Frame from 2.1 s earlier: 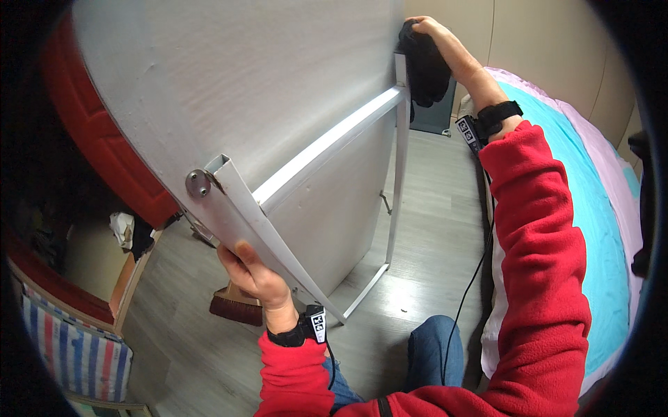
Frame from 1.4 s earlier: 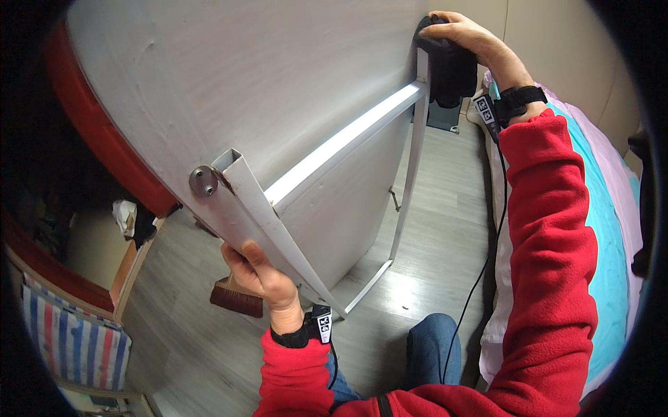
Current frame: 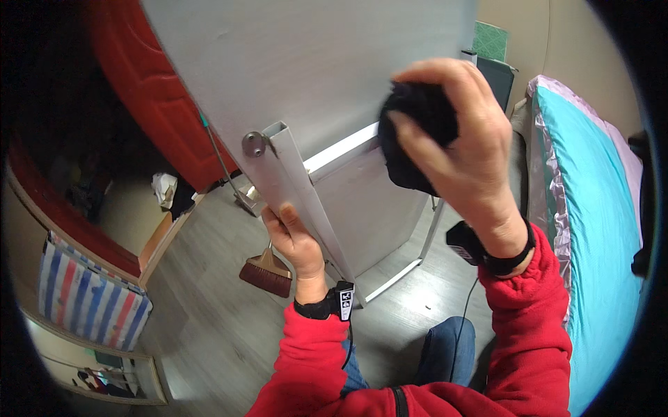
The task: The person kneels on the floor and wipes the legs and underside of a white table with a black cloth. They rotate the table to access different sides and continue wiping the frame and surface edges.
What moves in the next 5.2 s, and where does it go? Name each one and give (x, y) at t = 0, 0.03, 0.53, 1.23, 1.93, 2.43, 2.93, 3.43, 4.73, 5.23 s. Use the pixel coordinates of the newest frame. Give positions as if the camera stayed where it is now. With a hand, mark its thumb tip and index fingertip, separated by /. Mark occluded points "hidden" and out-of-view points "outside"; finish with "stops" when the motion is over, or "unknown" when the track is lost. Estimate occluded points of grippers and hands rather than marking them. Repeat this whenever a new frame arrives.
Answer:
black cloth: (415, 136) (404, 133) (369, 121) (432, 96) (304, 152) (340, 198) (304, 165) (314, 208) (392, 158) (324, 186)
white folding table: (344, 130) (342, 130) (327, 78) (348, 121) (347, 56) (351, 122) (312, 70) (349, 118) (342, 121) (343, 108)
left hand: (282, 210)/(283, 197) (282, 209)/(283, 198) (270, 208)/(273, 193) (276, 200)/(277, 184) (279, 201)/(286, 190) (282, 198)/(287, 191) (281, 199)/(286, 190) (276, 193)/(281, 185) (272, 189)/(275, 172) (271, 200)/(276, 179)
right hand: (412, 116)/(417, 75) (400, 112)/(402, 66) (337, 147)/(337, 119) (426, 62)/(431, 48) (289, 151)/(283, 125) (316, 237)/(309, 218) (295, 134)/(299, 119) (308, 181)/(321, 171) (427, 113)/(438, 112) (318, 164)/(336, 154)

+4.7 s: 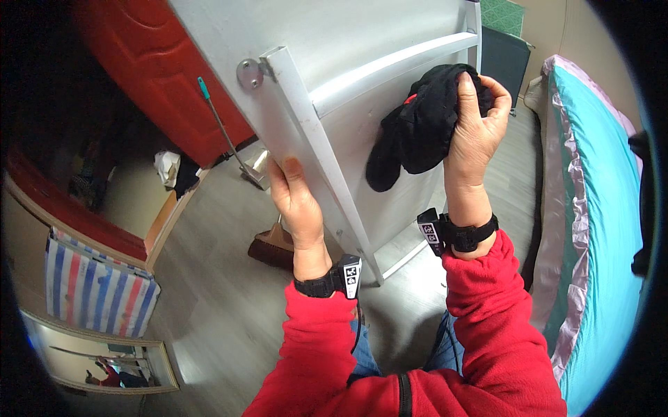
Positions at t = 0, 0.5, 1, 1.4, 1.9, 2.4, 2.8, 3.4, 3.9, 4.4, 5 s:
black cloth: (423, 123) (352, 152) (393, 126) (460, 93) (432, 102) (424, 104) (403, 128) (433, 209) (509, 80) (475, 134) (496, 141)
white folding table: (365, 78) (367, 64) (356, 67) (361, 69) (355, 70) (348, 76) (357, 72) (367, 67) (364, 72) (356, 74) (366, 70)
left hand: (284, 158)/(286, 139) (283, 171)/(288, 146) (283, 170)/(287, 149) (279, 172)/(285, 151) (273, 175)/(278, 152) (275, 173)/(273, 149) (277, 176)/(275, 151) (273, 168)/(273, 145) stops
right hand: (464, 75)/(473, 76) (344, 124)/(367, 112) (386, 92)/(402, 82) (481, 41)/(492, 47) (454, 65)/(468, 67) (410, 107)/(430, 73) (394, 143)/(390, 125) (442, 183)/(441, 171) (532, 47)/(517, 38) (480, 95)/(470, 101) (530, 127)/(523, 116)

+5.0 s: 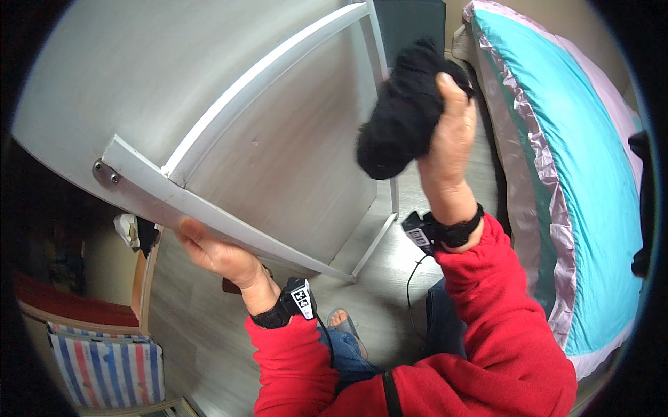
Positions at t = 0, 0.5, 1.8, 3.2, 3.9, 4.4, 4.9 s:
black cloth: (407, 109) (336, 95) (362, 88) (161, 157) (280, 216) (324, 256) (278, 169)
white folding table: (240, 89) (237, 91) (226, 108) (242, 14) (242, 129) (255, 151) (206, 161)
left hand: (178, 228)/(179, 199) (179, 234)/(181, 203) (189, 226)/(198, 201) (191, 213)/(212, 179) (156, 231)/(191, 178) (180, 213)/(187, 182) (172, 214)/(180, 184)
right hand: (444, 81)/(434, 71) (336, 65)/(360, 41) (321, 16)/(311, 14) (179, 215)/(125, 203) (268, 269)/(263, 257) (334, 259)/(321, 256) (250, 206)/(223, 194)

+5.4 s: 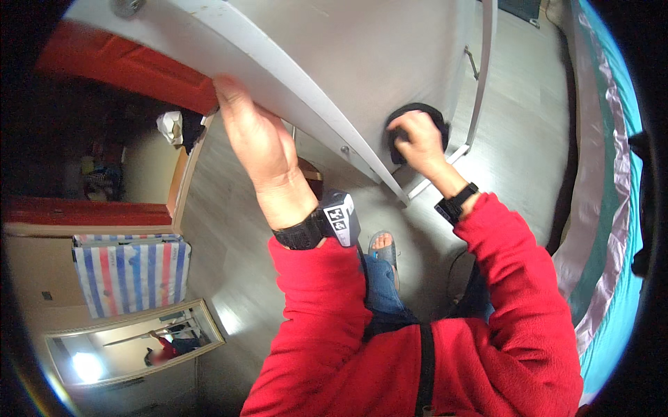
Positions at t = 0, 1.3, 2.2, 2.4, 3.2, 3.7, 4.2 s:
black cloth: (415, 127) (337, 115) (494, 173) (509, 151) (377, 97) (395, 159) (392, 181)
white folding table: (329, 52) (395, 31) (369, 96) (369, 80) (288, 53) (353, 74) (347, 84)
left hand: (215, 80)/(227, 47) (212, 79)/(225, 50) (213, 81)/(224, 44) (213, 76)/(220, 45) (211, 74)/(208, 46) (227, 65)/(216, 43) (230, 100)/(232, 98)
right hand: (399, 136)/(392, 124) (311, 102)/(322, 76) (548, 137)/(517, 122) (549, 149)/(519, 132) (373, 112)/(364, 84) (383, 181)/(379, 156) (387, 184)/(391, 186)

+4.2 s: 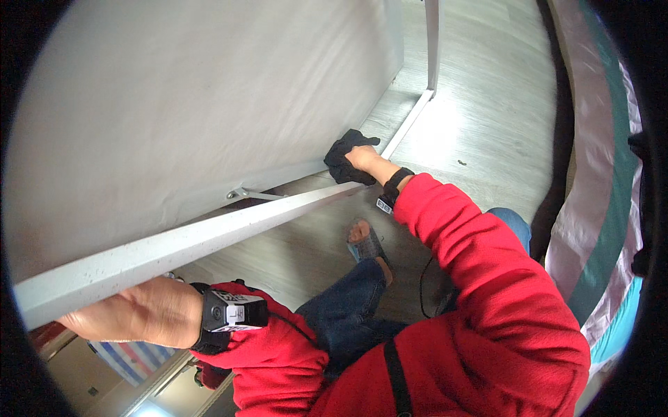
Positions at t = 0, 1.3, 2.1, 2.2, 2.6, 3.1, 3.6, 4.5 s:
black cloth: (348, 156) (390, 95) (388, 67) (384, 77) (337, 155) (339, 121) (391, 62) (373, 83)
white folding table: (198, 104) (204, 115) (200, 123) (199, 123) (191, 120) (184, 109) (161, 107) (121, 116)
left hand: (64, 282)/(68, 262) (100, 287)/(76, 276) (68, 280)/(67, 260) (68, 277)/(67, 257) (61, 268)/(61, 254) (64, 272)/(56, 248) (56, 276)/(46, 246) (51, 309)/(32, 258)
right hand: (341, 163)/(348, 161) (376, 94)/(385, 95) (382, 56)/(385, 62) (376, 69)/(379, 76) (337, 132)/(340, 136) (317, 122)/(337, 104) (381, 49)/(386, 55) (361, 76)/(368, 75)

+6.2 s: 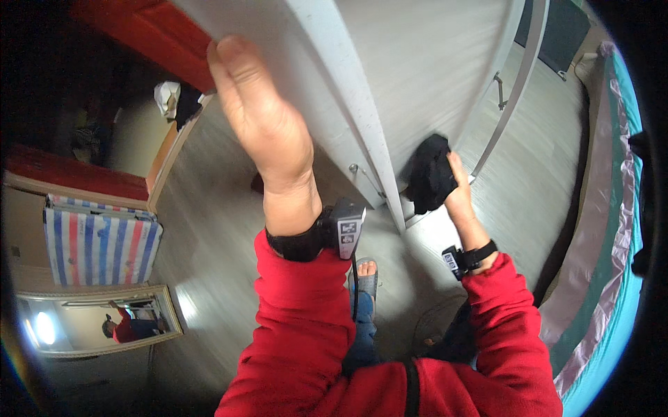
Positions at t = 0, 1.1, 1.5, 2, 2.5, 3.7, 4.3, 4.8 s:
black cloth: (430, 173) (418, 215) (302, 198) (333, 186) (398, 263) (418, 168) (530, 43) (471, 58)
white folding table: (402, 63) (403, 53) (404, 52) (382, 57) (374, 51) (379, 28) outside outside
left hand: (217, 53)/(245, 17) (221, 32)/(265, 0) (216, 29)/(266, 9) (203, 29)/(250, 14) (208, 34)/(236, 18) (218, 38)/(226, 23) (223, 44)/(256, 22) (222, 44)/(253, 25)
right hand: (434, 167)/(437, 149) (412, 222)/(423, 205) (316, 214)/(301, 156) (329, 204)/(326, 190) (386, 260)/(392, 237) (414, 167)/(417, 158) (583, 55)/(559, 23) (439, 59)/(477, 42)

